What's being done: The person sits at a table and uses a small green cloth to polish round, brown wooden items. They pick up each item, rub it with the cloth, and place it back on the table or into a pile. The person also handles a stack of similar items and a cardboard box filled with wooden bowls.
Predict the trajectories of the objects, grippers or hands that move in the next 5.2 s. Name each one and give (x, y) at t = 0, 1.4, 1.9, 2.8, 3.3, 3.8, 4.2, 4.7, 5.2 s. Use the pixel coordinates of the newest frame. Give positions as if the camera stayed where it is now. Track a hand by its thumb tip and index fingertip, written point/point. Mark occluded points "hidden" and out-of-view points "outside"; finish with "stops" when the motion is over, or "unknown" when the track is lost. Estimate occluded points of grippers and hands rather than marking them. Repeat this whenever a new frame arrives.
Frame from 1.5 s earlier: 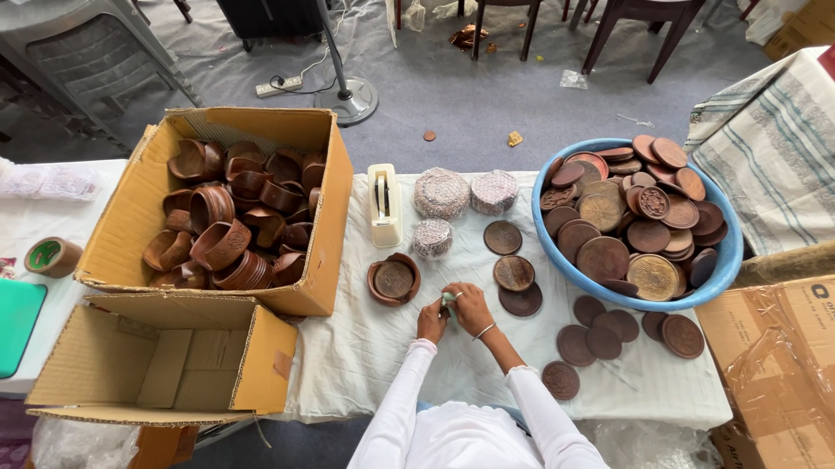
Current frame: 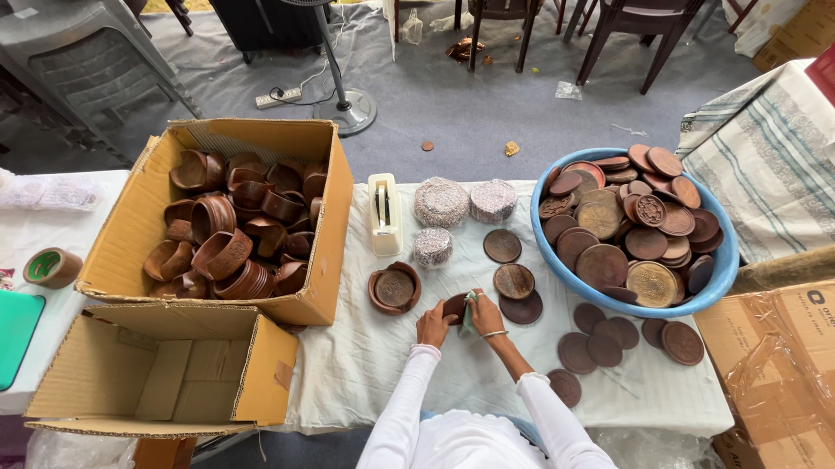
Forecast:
small green cloth: (468, 310) (454, 305) (471, 306) (472, 308) (461, 306) (452, 303) (475, 312) (458, 311) (481, 309)
right hand: (469, 298)/(470, 291) (457, 313)/(448, 295) (469, 301)/(470, 291) (469, 304)/(470, 295) (463, 311)/(460, 294) (455, 315)/(450, 296) (473, 301)/(475, 295) (459, 315)/(454, 299) (479, 304)/(482, 296)

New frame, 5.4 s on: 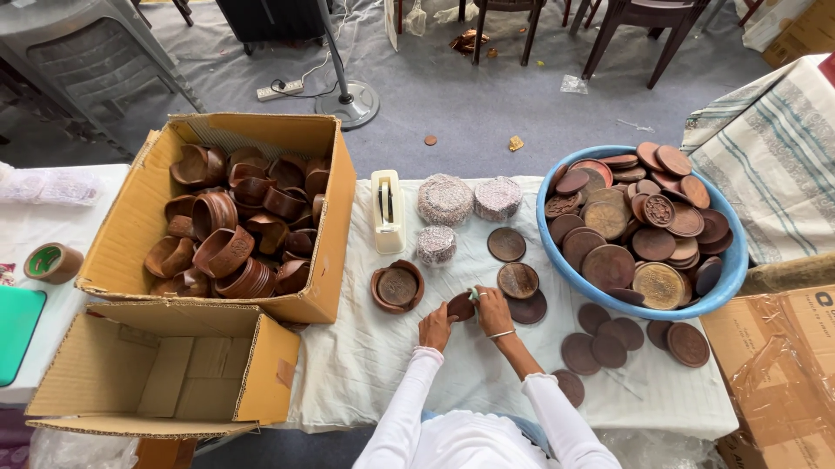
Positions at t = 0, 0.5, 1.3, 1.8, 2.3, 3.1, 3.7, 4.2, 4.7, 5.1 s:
small green cloth: (472, 296) (463, 303) (450, 307) (477, 310) (464, 297) (472, 313) (477, 311) (458, 300) (464, 300) (462, 307)
right hand: (474, 299)/(475, 286) (460, 306)/(459, 295) (457, 312)/(451, 296) (476, 304)/(478, 297) (474, 301)/(466, 286) (470, 300)/(472, 295) (474, 306)/(474, 297) (460, 310)/(455, 292) (466, 306)/(464, 288) (461, 306)/(460, 294)

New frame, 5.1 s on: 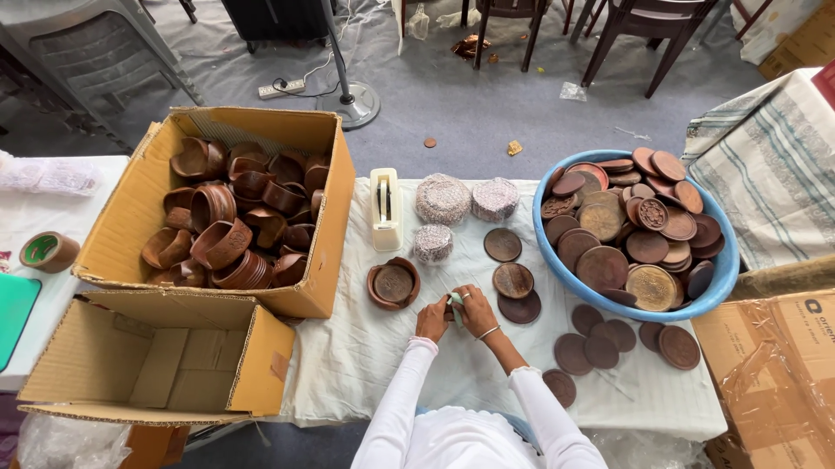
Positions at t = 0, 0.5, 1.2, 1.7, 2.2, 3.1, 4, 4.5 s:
small green cloth: (455, 304) (467, 315) (447, 304) (447, 313) (451, 300) (442, 299) (454, 300) (443, 302)
left hand: (449, 314)/(450, 297) (453, 312)/(445, 300) (436, 303)/(449, 303) (435, 303)/(446, 304) (433, 299)/(447, 302) (432, 298)/(446, 303) (431, 292)/(445, 299) (428, 292)/(444, 300)
right hand: (454, 303)/(454, 290) (466, 305)/(472, 300) (452, 317)/(441, 301) (453, 315)/(442, 297) (445, 316)/(443, 293) (445, 323)/(437, 295) (454, 313)/(450, 291) (441, 326)/(438, 298)

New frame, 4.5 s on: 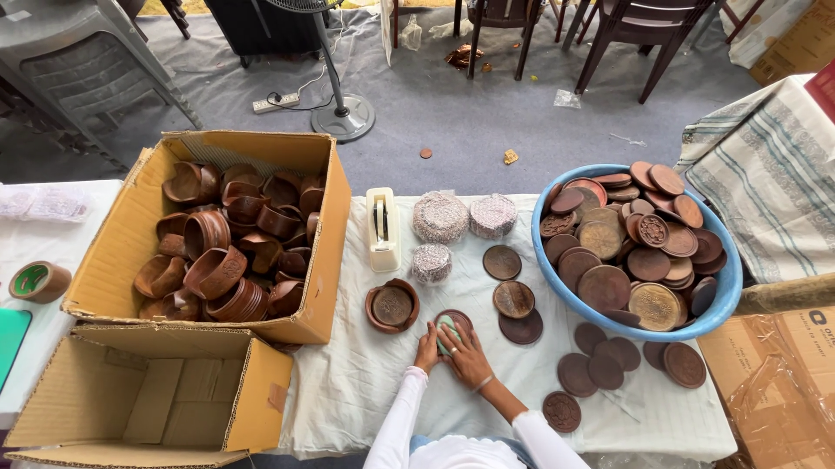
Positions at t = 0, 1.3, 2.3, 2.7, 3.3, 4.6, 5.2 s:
small green cloth: (445, 330) (440, 324) (455, 338) (488, 324) (474, 328) (470, 314) (462, 316)
left hand: (430, 318)/(446, 325) (430, 317)/(446, 321) (433, 318)/(452, 328) (452, 327)/(452, 324) (448, 325)/(456, 324) (442, 317)/(455, 320) (437, 317)/(451, 321)
right hand: (444, 355)/(440, 326) (439, 346)/(435, 320) (455, 357)/(449, 328) (481, 326)/(486, 313) (478, 338)/(467, 313) (465, 330)/(463, 305) (460, 327)/(464, 302)

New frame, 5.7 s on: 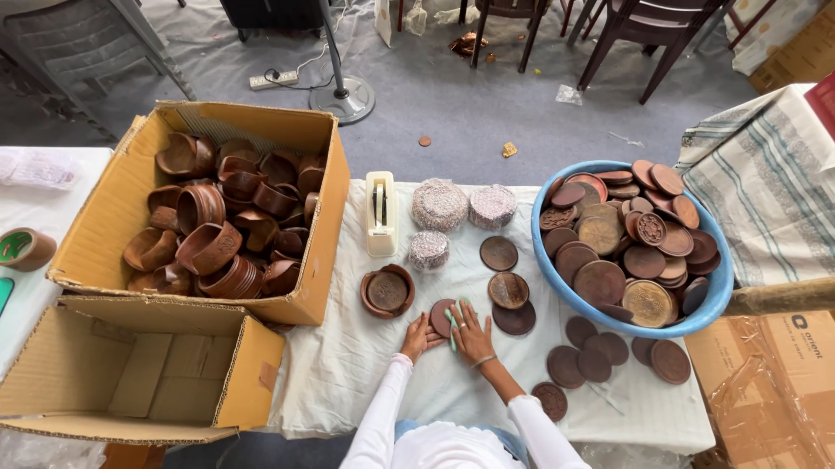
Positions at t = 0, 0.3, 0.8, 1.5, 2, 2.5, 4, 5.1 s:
small green cloth: (454, 322) (437, 298) (439, 323) (443, 333) (440, 308) (451, 308) (438, 306) (464, 341)
reddish-brown wooden coaster: (447, 318) (443, 318) (446, 317) (447, 320) (444, 320) (445, 319) (444, 320) (386, 293)
left hand: (424, 307)/(438, 310) (423, 307)/(434, 314) (421, 307)/(434, 310) (423, 311)/(434, 315) (426, 310)/(433, 317) (422, 313)/(435, 315) (421, 310)/(436, 317) (390, 314)/(392, 299)
right hand: (451, 327)/(449, 303) (433, 324)/(431, 299) (436, 337)/(431, 311) (439, 347)/(435, 321) (432, 329)/(431, 305) (439, 318)/(442, 295) (432, 326)/(431, 301) (462, 347)/(460, 325)

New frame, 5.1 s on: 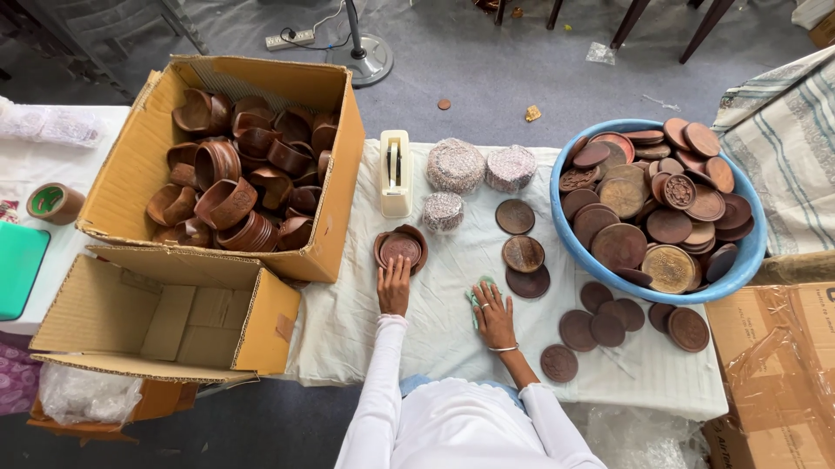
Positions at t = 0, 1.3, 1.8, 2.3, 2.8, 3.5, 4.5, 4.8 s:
small green cloth: (478, 300) (509, 256) (506, 255) (467, 283) (457, 284) (454, 288) (460, 268) (456, 287)
mottled light-brown wooden coaster: (523, 254) (516, 255) (512, 253) (477, 278) (454, 281) (455, 280) (451, 287) (459, 285)
left hand: (403, 271)/(407, 256) (417, 271)/(415, 260) (454, 286)/(460, 289) (448, 285)/(457, 287) (437, 275)/(456, 280) (426, 271)/(449, 271) (438, 274)/(457, 279) (442, 276)/(453, 273)
right hand: (475, 306)/(474, 284) (504, 265)/(504, 251) (489, 265)/(515, 245) (464, 299)/(467, 277) (450, 299)/(459, 281) (447, 296)/(437, 275) (461, 272)/(455, 256) (449, 300)/(444, 276)

